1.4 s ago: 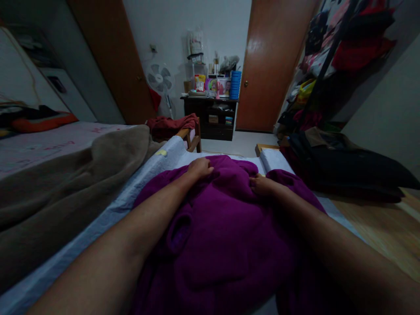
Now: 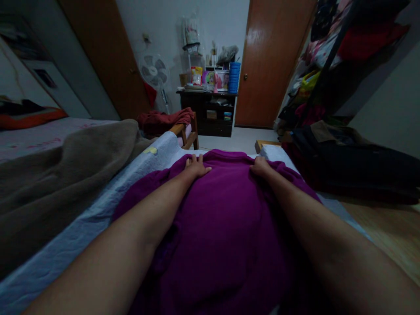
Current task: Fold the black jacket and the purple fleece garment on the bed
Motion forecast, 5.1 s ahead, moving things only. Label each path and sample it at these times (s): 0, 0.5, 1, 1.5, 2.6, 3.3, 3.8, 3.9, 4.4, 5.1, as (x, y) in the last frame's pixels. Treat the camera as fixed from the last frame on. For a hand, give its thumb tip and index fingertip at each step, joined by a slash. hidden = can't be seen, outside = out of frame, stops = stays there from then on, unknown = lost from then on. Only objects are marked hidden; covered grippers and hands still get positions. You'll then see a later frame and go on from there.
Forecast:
purple fleece garment: (223, 224) (221, 222) (220, 221) (224, 220) (224, 235) (223, 243) (224, 228) (226, 227) (225, 219) (225, 243)
left hand: (211, 167)/(199, 155) (207, 168)/(207, 156) (203, 180)/(201, 171) (150, 249)/(160, 215) outside (161, 284)/(163, 264) (174, 236)/(175, 229) (164, 242)/(169, 235) outside/(171, 260) (152, 312)/(179, 272)
right hand: (251, 166)/(254, 159) (238, 171)/(241, 163) (246, 174)/(246, 170) (297, 234)/(298, 200) (335, 268)/(312, 250) outside/(235, 282) outside outside/(219, 291) (229, 282)/(224, 273) outside/(283, 301)

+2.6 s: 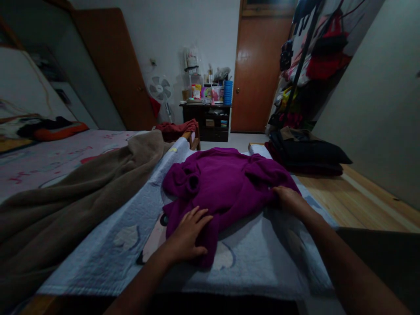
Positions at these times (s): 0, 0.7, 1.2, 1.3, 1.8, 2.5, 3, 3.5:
left hand: (203, 253)/(213, 219) (200, 193)/(199, 189) (198, 189)/(198, 186) (194, 191)/(196, 187) (189, 226)/(197, 201) (192, 218)/(202, 204) (184, 229)/(184, 202) (171, 227)/(184, 208)
right hand: (279, 197)/(271, 193) (238, 217)/(230, 207) (229, 216)/(229, 214) (220, 226)/(223, 209) (228, 209)/(225, 205) (260, 214)/(253, 212) (254, 234)/(252, 213) (293, 243)/(285, 240)

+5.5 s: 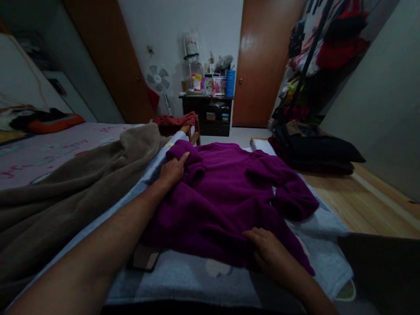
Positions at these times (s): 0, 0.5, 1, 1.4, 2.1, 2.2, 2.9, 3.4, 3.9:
purple fleece garment: (224, 192) (224, 193) (223, 193) (224, 194) (225, 197) (226, 197) (225, 201) stops
right hand: (258, 253)/(241, 239) (266, 234)/(270, 231) (271, 233)/(267, 231) (282, 202)/(280, 198) (275, 236)/(268, 228) (253, 255)/(251, 248) (242, 285)/(241, 284) (275, 200)/(274, 194) (294, 172)/(289, 165)

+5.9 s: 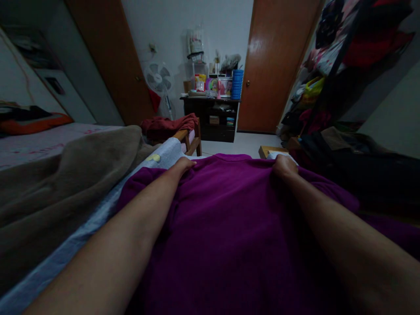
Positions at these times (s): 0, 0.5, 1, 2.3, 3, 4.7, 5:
purple fleece garment: (231, 229) (231, 231) (228, 224) (218, 223) (221, 219) (225, 221) (225, 222)
left hand: (197, 162)/(196, 163) (203, 172)/(201, 167) (186, 153)/(182, 155) (201, 157)/(198, 161) (217, 160)/(219, 154) (214, 155)/(211, 152) (223, 170)/(219, 157)
right hand: (276, 165)/(276, 162) (267, 170)/(270, 170) (267, 157)/(268, 156) (245, 171)/(252, 167) (245, 171)/(252, 167) (251, 160)/(247, 159) (237, 165)/(241, 157)

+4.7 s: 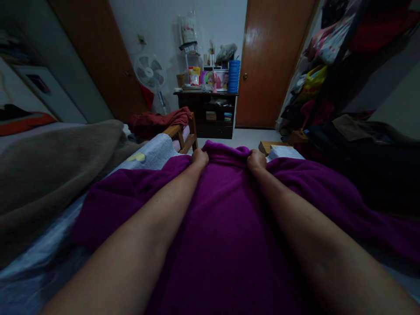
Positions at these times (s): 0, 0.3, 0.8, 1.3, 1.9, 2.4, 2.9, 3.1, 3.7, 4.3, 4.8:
purple fleece garment: (224, 227) (224, 229) (224, 229) (225, 235) (229, 280) outside outside (227, 310) (228, 308) outside outside
left hand: (210, 152)/(207, 148) (221, 169)/(216, 154) (225, 181)/(219, 174) (212, 213)/(215, 209) outside outside outside (119, 300)/(126, 247) (113, 231)/(90, 181) outside/(107, 293) outside
right hand: (252, 156)/(248, 155) (237, 163)/(241, 153) (232, 168)/(238, 158) (228, 206)/(230, 189) outside/(271, 298) outside outside outside outside outside unknown

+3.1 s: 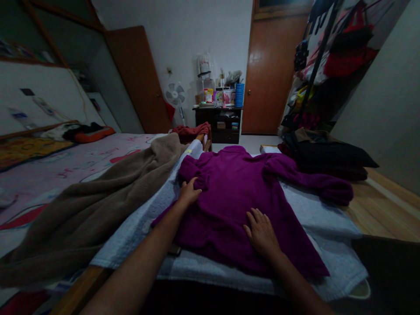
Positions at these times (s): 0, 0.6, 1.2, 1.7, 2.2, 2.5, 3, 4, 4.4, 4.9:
left hand: (200, 190)/(197, 179) (195, 171)/(189, 154) (195, 203)/(192, 193) (181, 204)/(187, 194) (191, 211)/(198, 204) (225, 256)/(233, 240) (216, 253)/(222, 253) (219, 244)/(221, 243) (185, 230)/(192, 224) (161, 244)/(172, 238)
right hand: (246, 224)/(247, 213) (245, 225)/(247, 213) (268, 227)/(265, 217) (296, 230)/(291, 220) (303, 224)/(300, 215) (253, 250)/(252, 246) (252, 265)/(246, 265) (240, 256)/(231, 247) (247, 247)/(237, 243) (241, 265)/(232, 259)

